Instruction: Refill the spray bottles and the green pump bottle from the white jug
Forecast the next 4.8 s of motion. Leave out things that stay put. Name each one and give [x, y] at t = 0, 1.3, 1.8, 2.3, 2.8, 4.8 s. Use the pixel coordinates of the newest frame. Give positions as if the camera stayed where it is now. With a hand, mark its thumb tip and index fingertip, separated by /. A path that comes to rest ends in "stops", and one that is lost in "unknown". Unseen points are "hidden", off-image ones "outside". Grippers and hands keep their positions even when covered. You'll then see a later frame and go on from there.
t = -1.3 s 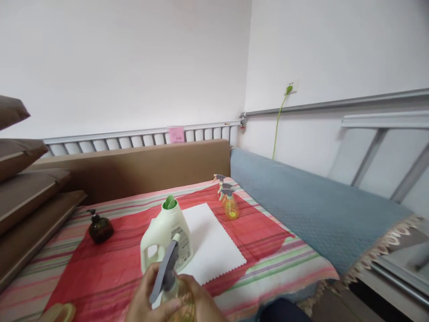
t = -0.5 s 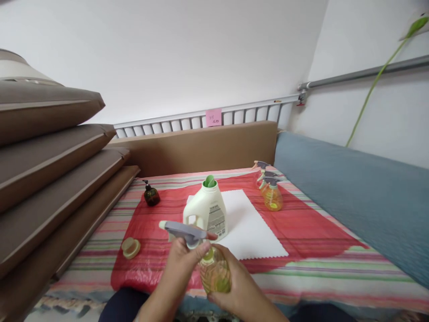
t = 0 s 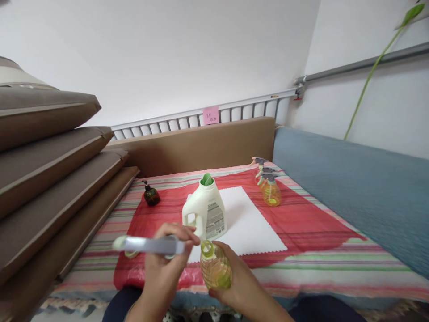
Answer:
yellow spray bottle: [215, 266] hidden [274, 205] [268, 189] [270, 187] [261, 191]
grey trigger spray head with tube: [156, 245] [178, 209] [185, 195] [194, 195] [204, 194] [193, 200]
white jug with green spout: [206, 211] [207, 211] [210, 214] [215, 213] [221, 213] [206, 217]
left hand: [190, 239]/[186, 243] [184, 205]/[187, 198] [193, 196]/[198, 196] unknown

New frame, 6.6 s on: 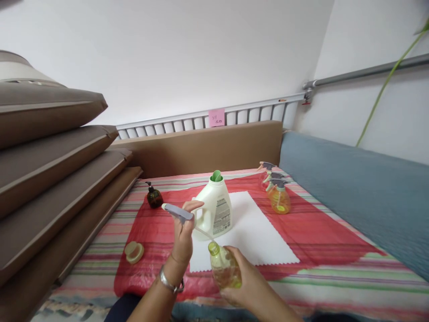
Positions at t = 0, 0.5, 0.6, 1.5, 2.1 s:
yellow spray bottle: [225, 267] [228, 266] [229, 268] [244, 311] [221, 299]
grey trigger spray head with tube: [179, 213] [201, 231] [200, 231] [211, 226] [204, 236]
left hand: [191, 213]/[200, 206] [218, 236]/[224, 230] [216, 236]/[222, 231] [214, 244]/[222, 240] [206, 255]/[211, 231]
right hand: [228, 290]/[222, 250] [224, 282]/[222, 238] [224, 284]/[222, 239] [223, 321]/[212, 256] [212, 309]/[206, 252]

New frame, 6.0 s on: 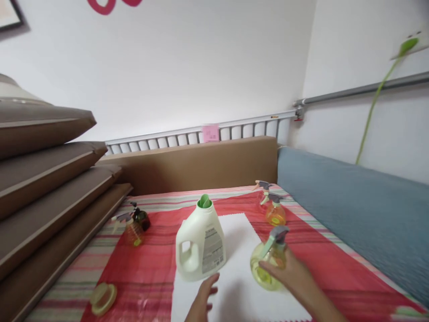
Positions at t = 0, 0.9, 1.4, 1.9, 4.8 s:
white jug with green spout: [201, 241] [201, 241] [201, 241] [201, 241] [205, 255]
yellow spray bottle: [269, 266] outside outside outside [318, 276]
grey trigger spray head with tube: [278, 235] outside [158, 321] [152, 311] [181, 222]
left hand: outside/[218, 280] outside/[194, 312] outside/[174, 300] outside/[165, 318] [187, 221]/[195, 227]
right hand: [261, 258]/[270, 247] outside outside outside [335, 264]/[317, 260]

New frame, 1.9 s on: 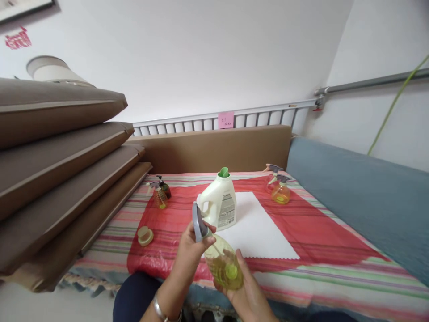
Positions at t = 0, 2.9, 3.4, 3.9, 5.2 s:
white jug with green spout: [219, 201] [224, 210] [228, 211] [232, 212] [233, 214]
yellow spray bottle: [224, 264] [313, 223] [299, 196] [292, 182] [288, 183]
grey trigger spray head with tube: [200, 224] [207, 185] [212, 186] [216, 188] [216, 191]
left hand: [213, 237]/[207, 228] [213, 184]/[217, 190] unknown
right hand: [235, 250]/[222, 249] [325, 212]/[312, 212] [310, 183]/[306, 187] [290, 176]/[296, 168] [283, 184]/[283, 171]

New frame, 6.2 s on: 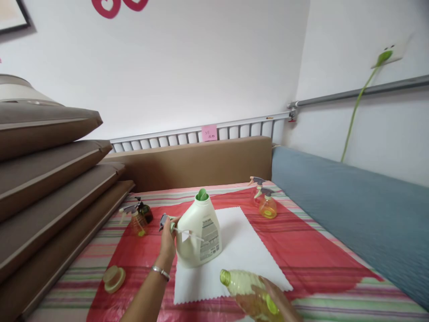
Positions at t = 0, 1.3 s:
yellow spray bottle: [253, 294] [205, 282]
right hand: [264, 276]/[258, 275] [217, 280]/[220, 264]

